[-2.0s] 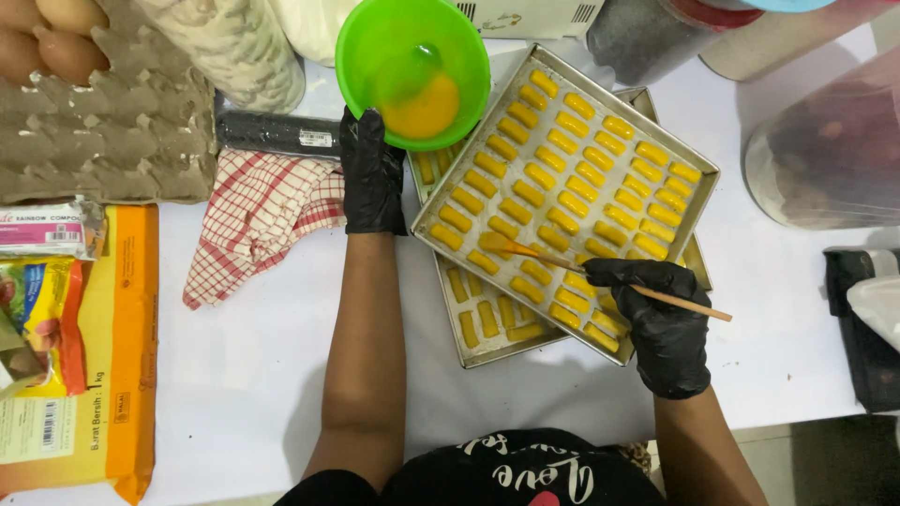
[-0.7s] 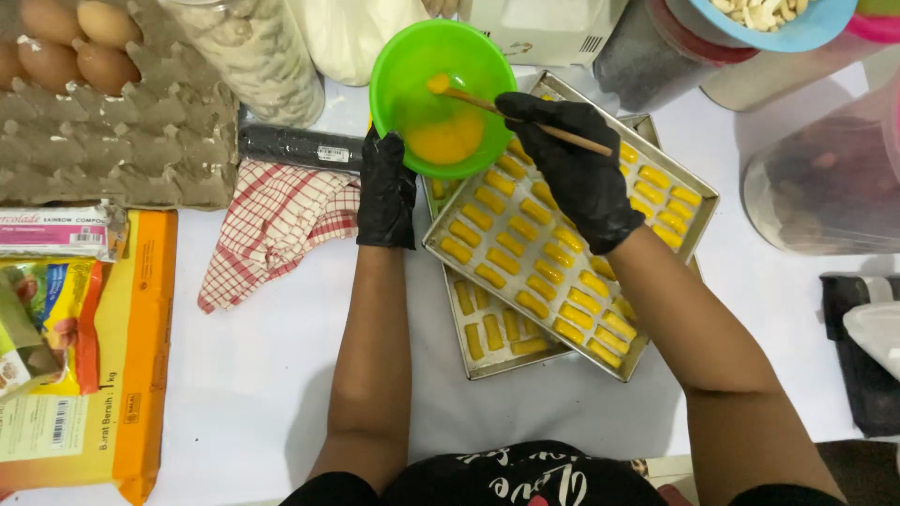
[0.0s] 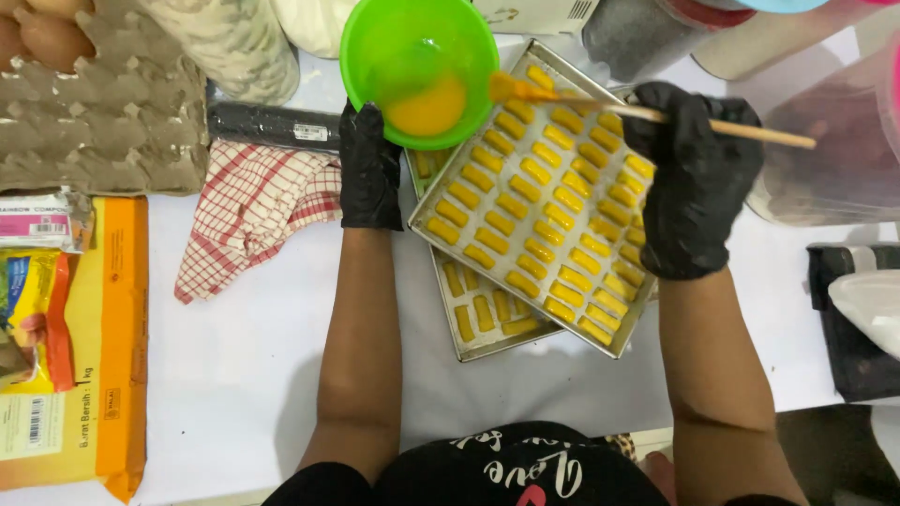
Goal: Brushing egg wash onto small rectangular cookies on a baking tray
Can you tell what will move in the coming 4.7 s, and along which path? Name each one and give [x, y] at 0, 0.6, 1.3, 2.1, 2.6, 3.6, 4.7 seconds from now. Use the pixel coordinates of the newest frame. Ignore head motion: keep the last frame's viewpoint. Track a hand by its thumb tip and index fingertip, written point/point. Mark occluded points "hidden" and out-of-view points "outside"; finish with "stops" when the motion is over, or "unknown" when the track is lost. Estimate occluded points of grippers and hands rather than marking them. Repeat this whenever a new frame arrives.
green plastic bowl: [419, 69] [415, 69] [415, 70] [415, 68] [414, 67] [409, 73] [412, 87]
wooden-handled pastry brush: [651, 115] [623, 250] [624, 247] [635, 229] [630, 236] [675, 204] [638, 205]
left hand: [373, 109]/[367, 81] [366, 110]/[351, 94] [372, 112]/[358, 87] [367, 111]/[360, 87] [365, 113]/[360, 89] [363, 142]/[349, 118] [348, 120]/[357, 103]
right hand: [683, 99]/[692, 121] [646, 240]/[640, 242] [644, 235]/[646, 238] [662, 226]/[654, 224] [651, 227]/[637, 220] [705, 194]/[692, 209] [641, 200]/[660, 202]

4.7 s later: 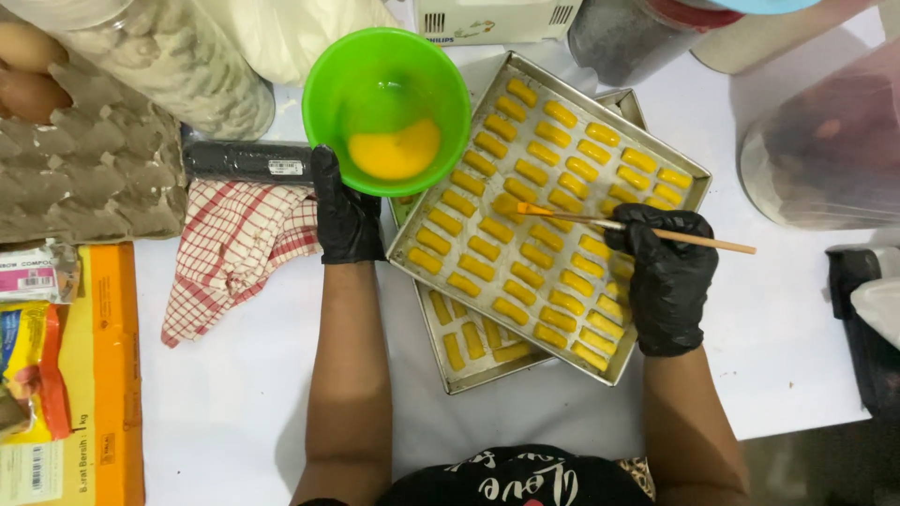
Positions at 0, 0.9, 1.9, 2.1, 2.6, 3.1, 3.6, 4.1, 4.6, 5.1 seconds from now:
wooden-handled pastry brush: [624, 228] [646, 213] [631, 231] [638, 233] [648, 220] [631, 220] [647, 222] [663, 207] [635, 208] [638, 212]
right hand: [627, 223]/[648, 224] [652, 222]/[670, 216] [614, 227]/[633, 223] [646, 233]/[662, 226] [651, 223]/[664, 217] [608, 218]/[633, 216] [647, 227]/[668, 220] [679, 229]/[695, 219] [627, 210]/[648, 211] [649, 219]/[658, 212]

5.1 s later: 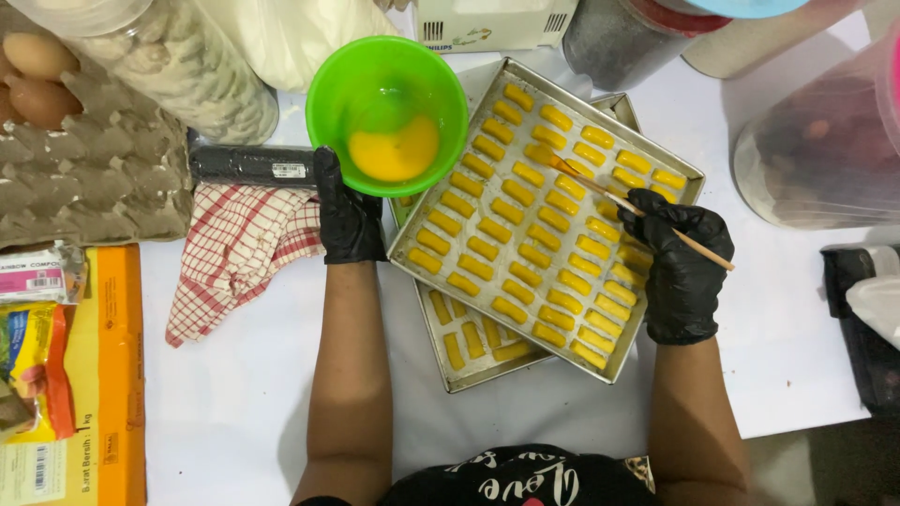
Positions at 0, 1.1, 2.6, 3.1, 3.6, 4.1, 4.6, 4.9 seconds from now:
wooden-handled pastry brush: [633, 209] [726, 200] [804, 264] [734, 148] [480, 160] [729, 156] [777, 281] [776, 278]
right hand: [644, 216]/[652, 209] [779, 225]/[760, 239] [796, 249]/[817, 268] [693, 145]/[712, 119] [470, 158]/[450, 138] [763, 166]/[751, 145] [792, 277]/[818, 284] [779, 265]/[800, 284]

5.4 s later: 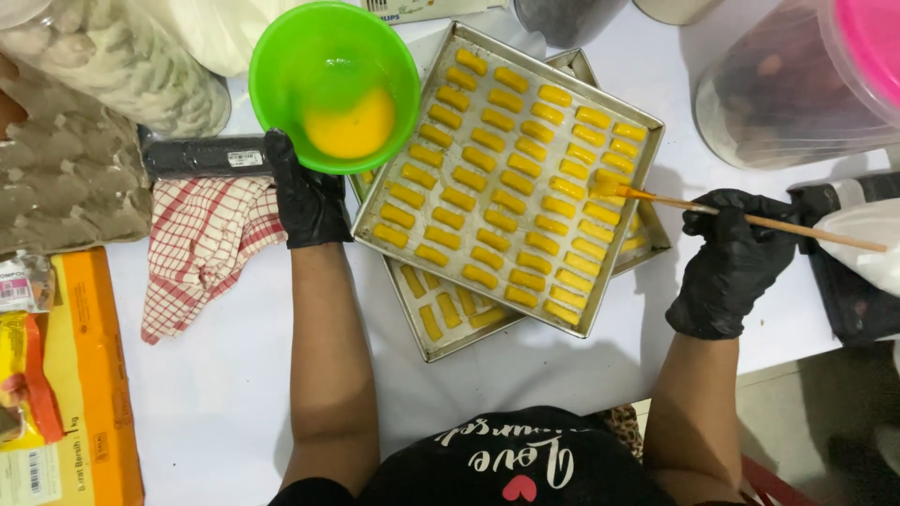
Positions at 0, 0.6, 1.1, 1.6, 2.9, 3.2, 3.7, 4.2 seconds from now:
wooden-handled pastry brush: [734, 215] [742, 222] [737, 221] [734, 213] [602, 145] [639, 133] [740, 171] [749, 176]
right hand: [726, 201]/[724, 210] [725, 211]/[722, 208] [711, 211]/[718, 207] [701, 198]/[703, 197] [599, 163]/[588, 140] [625, 150]/[610, 126] [747, 152]/[737, 160] [744, 156]/[742, 178]

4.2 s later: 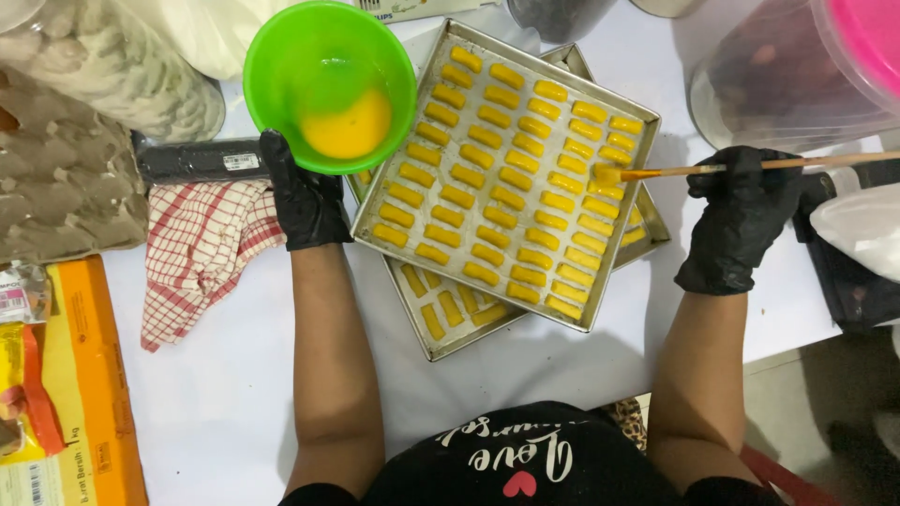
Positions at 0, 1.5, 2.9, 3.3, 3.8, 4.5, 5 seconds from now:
wooden-handled pastry brush: [748, 166] [736, 177] [754, 185] [751, 186] [754, 187] [764, 183] [728, 163]
right hand: [743, 146]/[741, 169] [739, 168]/[754, 167] [770, 170]/[782, 174] [758, 167]/[778, 176] [758, 169]/[771, 178] [784, 170]/[742, 190] [763, 163]/[749, 154]

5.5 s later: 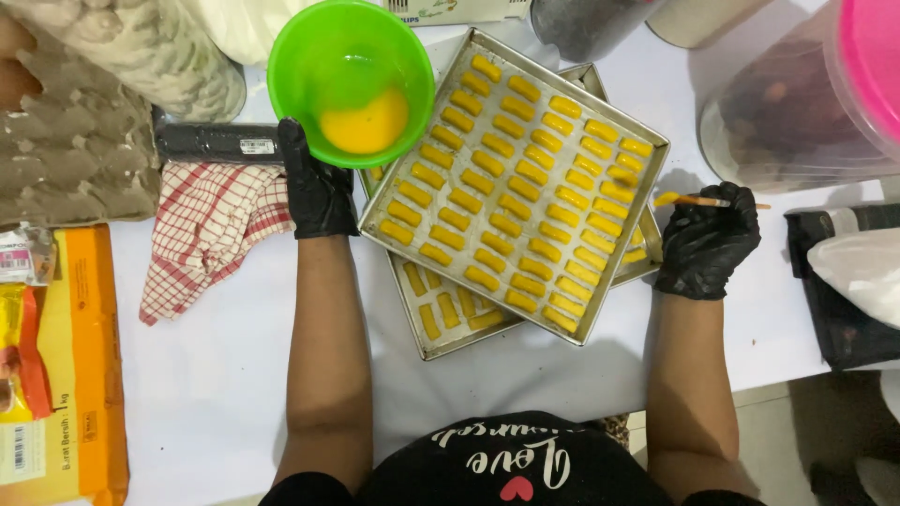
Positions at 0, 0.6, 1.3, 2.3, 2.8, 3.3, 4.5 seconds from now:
wooden-handled pastry brush: [712, 202] [741, 217] [773, 223] [566, 31] [758, 179] [756, 193] [752, 191]
left hand: [291, 126]/[299, 101] [290, 131]/[292, 105] [290, 131]/[288, 108] [309, 139]/[296, 120] [289, 132]/[291, 111] [282, 132]/[291, 107] [285, 134]/[286, 115]
right hand: [739, 189]/[725, 212] [745, 197]/[723, 207] [776, 213]/[781, 208] [524, 30]/[541, 18] [796, 172]/[770, 176] [744, 166]/[728, 175] [744, 166]/[720, 182]

